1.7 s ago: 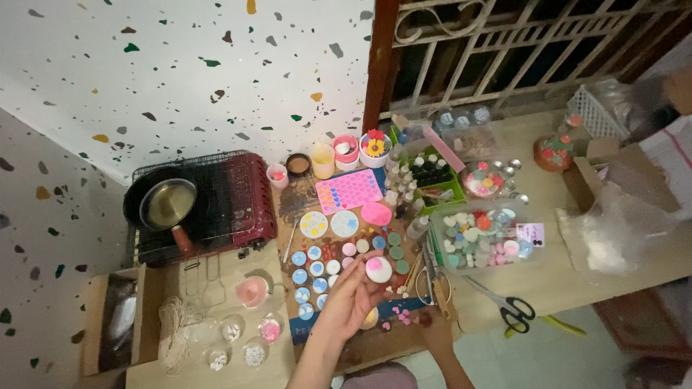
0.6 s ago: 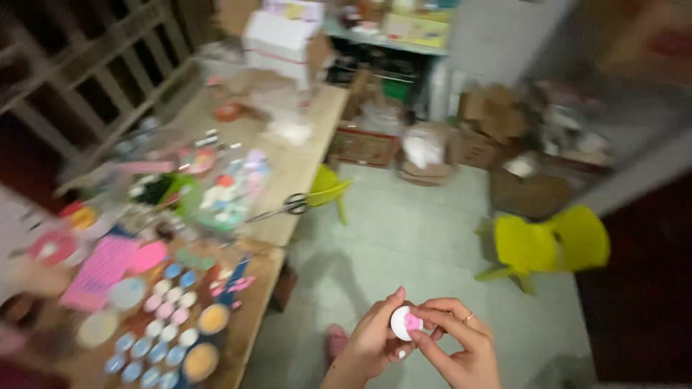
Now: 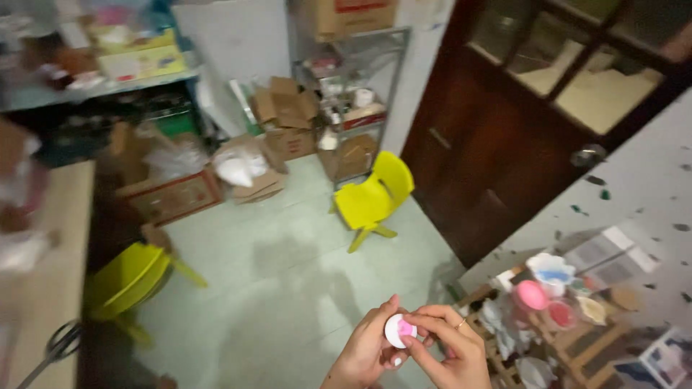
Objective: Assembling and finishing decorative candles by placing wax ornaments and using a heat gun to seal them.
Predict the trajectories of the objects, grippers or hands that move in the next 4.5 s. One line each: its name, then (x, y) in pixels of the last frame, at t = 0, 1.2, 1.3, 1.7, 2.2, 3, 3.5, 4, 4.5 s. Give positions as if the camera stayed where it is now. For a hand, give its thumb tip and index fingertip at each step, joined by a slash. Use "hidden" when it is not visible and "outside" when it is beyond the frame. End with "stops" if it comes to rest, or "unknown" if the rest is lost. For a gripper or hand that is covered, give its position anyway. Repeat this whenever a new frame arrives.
white tealight candle: (400, 331) (600, 316) (607, 322) (612, 364) outside outside outside outside outside
pink wax heart: (405, 328) (609, 316) (619, 332) (584, 367) outside outside outside outside outside
left hand: (392, 298)/(416, 331) (601, 287)/(607, 313) (604, 293)/(617, 321) (613, 338)/(638, 381) outside outside outside outside outside
right hand: (406, 345)/(405, 325) (595, 321)/(613, 315) (604, 335)/(625, 331) outside outside outside outside outside outside

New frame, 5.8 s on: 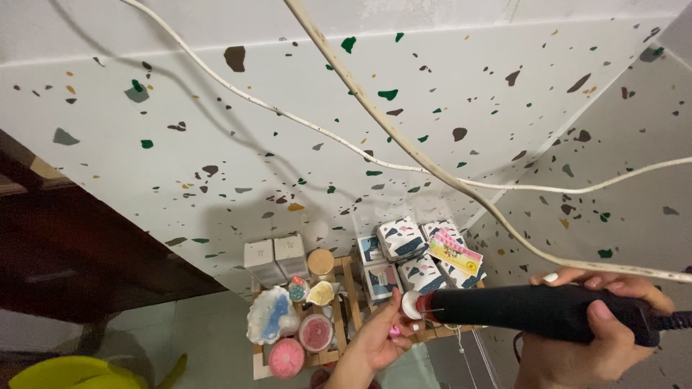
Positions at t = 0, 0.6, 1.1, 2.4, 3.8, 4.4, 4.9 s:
white tealight candle: (412, 305) (412, 306) (411, 308) (399, 297) (399, 299) (404, 310) (408, 309)
pink wax heart: (395, 331) (394, 333) (394, 334) (385, 331) (420, 319) (409, 309) (411, 309)
black heat gun with red nozzle: (538, 311) (539, 314) (538, 314) (448, 267) (438, 252) stops
left hand: (393, 289)/(420, 300) (392, 291)/(420, 300) (390, 291)/(419, 300) (379, 286)/(412, 287) (377, 286)/(414, 290) (383, 290)/(417, 295) (385, 291)/(413, 304)
right hand: (592, 315)/(621, 284) (592, 319)/(624, 287) (595, 313)/(620, 286) (481, 297)/(468, 291) (423, 338)/(423, 308) (412, 327)/(404, 303) (426, 305)/(408, 291)

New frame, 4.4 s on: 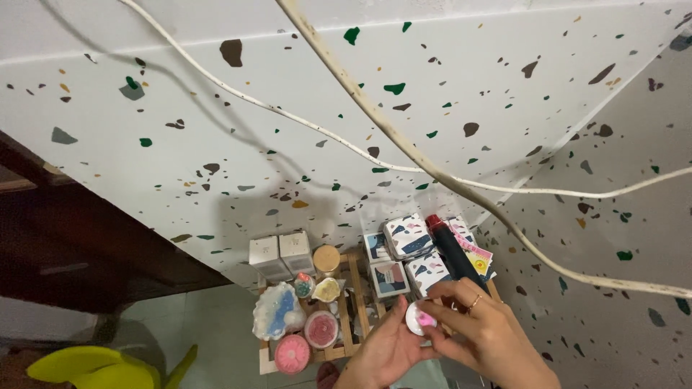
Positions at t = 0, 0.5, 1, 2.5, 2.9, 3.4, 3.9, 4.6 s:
pink wax heart: (426, 319) (426, 317) (429, 317) (424, 322) (425, 326) (429, 328) (431, 322) (419, 305)
left hand: (397, 296)/(433, 302) (400, 297)/(429, 311) (404, 298)/(426, 308) (402, 299)/(427, 308) (402, 302)/(427, 310) (407, 305)/(431, 316) stops
right hand: (430, 338)/(421, 312) (443, 314)/(424, 298) (433, 318)/(423, 301) (449, 318)/(424, 303) (452, 334)/(425, 308) (436, 336)/(426, 312) (436, 325)/(426, 306) (424, 328)/(415, 301)

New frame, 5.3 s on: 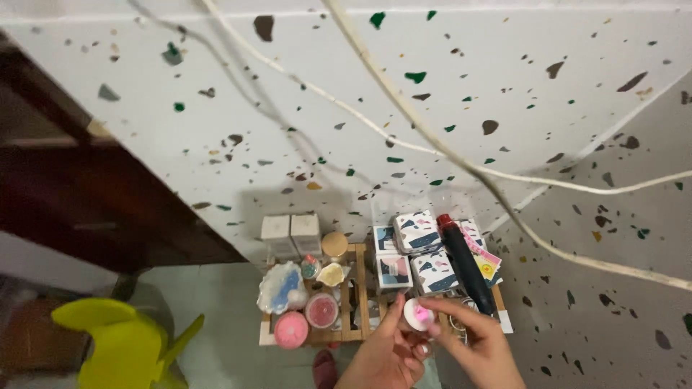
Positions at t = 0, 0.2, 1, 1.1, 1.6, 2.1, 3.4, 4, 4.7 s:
white tealight candle: (418, 314) (409, 318) (307, 385) outside outside outside hidden hidden hidden
pink wax heart: (423, 314) (412, 316) (312, 378) outside outside outside hidden hidden hidden
left hand: (398, 295)/(418, 321) (389, 299)/(415, 314) (278, 379)/(322, 355) outside outside unknown
right hand: (431, 330)/(421, 307) (422, 325)/(413, 309) outside/(306, 354) outside outside unknown

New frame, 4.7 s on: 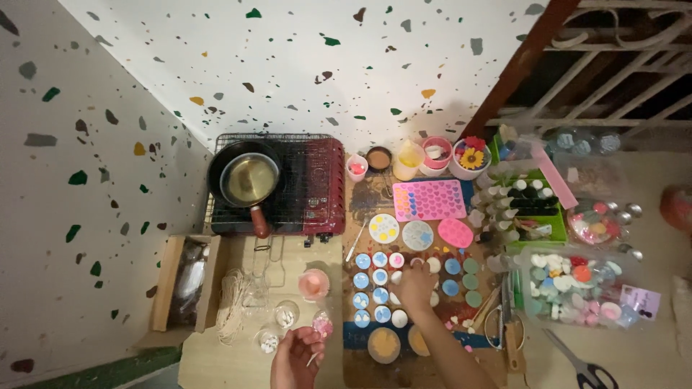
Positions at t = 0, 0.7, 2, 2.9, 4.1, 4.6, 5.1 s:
white tealight candle: (397, 278) (453, 307) (451, 311) (444, 315) (490, 372) (502, 386) (501, 386)
pink wax heart: hidden hidden hidden hidden (502, 377) outside outside
left hand: (287, 333)/(308, 331) (437, 303)/(453, 291) (436, 302)/(459, 293) (427, 299)/(457, 306) (471, 329)/(505, 367) (490, 338)/(512, 385) (497, 338)/outside
right hand: (388, 284)/(407, 274) (461, 336)/(466, 287) (479, 350)/(476, 341) (458, 335)/(463, 330) outside/(519, 368) outside outside/(547, 377)

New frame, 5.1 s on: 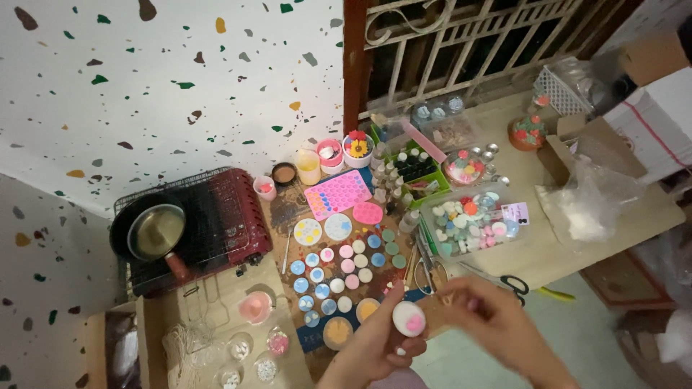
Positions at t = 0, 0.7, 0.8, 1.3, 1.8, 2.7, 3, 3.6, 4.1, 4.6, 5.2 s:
white tealight candle: (409, 319) (400, 327) (403, 328) (412, 333) (415, 335) (413, 329) (407, 325) (400, 320) (393, 314) (391, 312) (389, 309)
pink wax heart: (413, 323) (405, 332) (408, 334) (416, 339) (417, 341) (415, 335) (408, 331) (404, 326) (396, 318) (392, 319) (387, 315)
small pink wax ornament: hidden (455, 313) (450, 309) (409, 324) (409, 328) (409, 327) (402, 323) (398, 316) (395, 311) (390, 315) (385, 310)
left hand: (398, 282)/(416, 324) (389, 284)/(415, 321) (392, 284)/(416, 324) (399, 280)/(419, 348) (395, 282)/(425, 339) (392, 276)/(416, 337) (389, 273)/(414, 334) (386, 274)/(408, 317) (375, 274)/(402, 318) (377, 270)/(397, 315) (374, 272)/(396, 309)
right hand: (446, 313)/(438, 296) (453, 318)/(433, 312) (450, 314)/(431, 307) (415, 322)/(411, 322) (418, 311)/(411, 316) (415, 322)/(408, 309) (404, 319)/(404, 316) (404, 315)/(406, 308) (407, 310)/(401, 299) (404, 331)/(403, 317) (404, 315)/(402, 310)

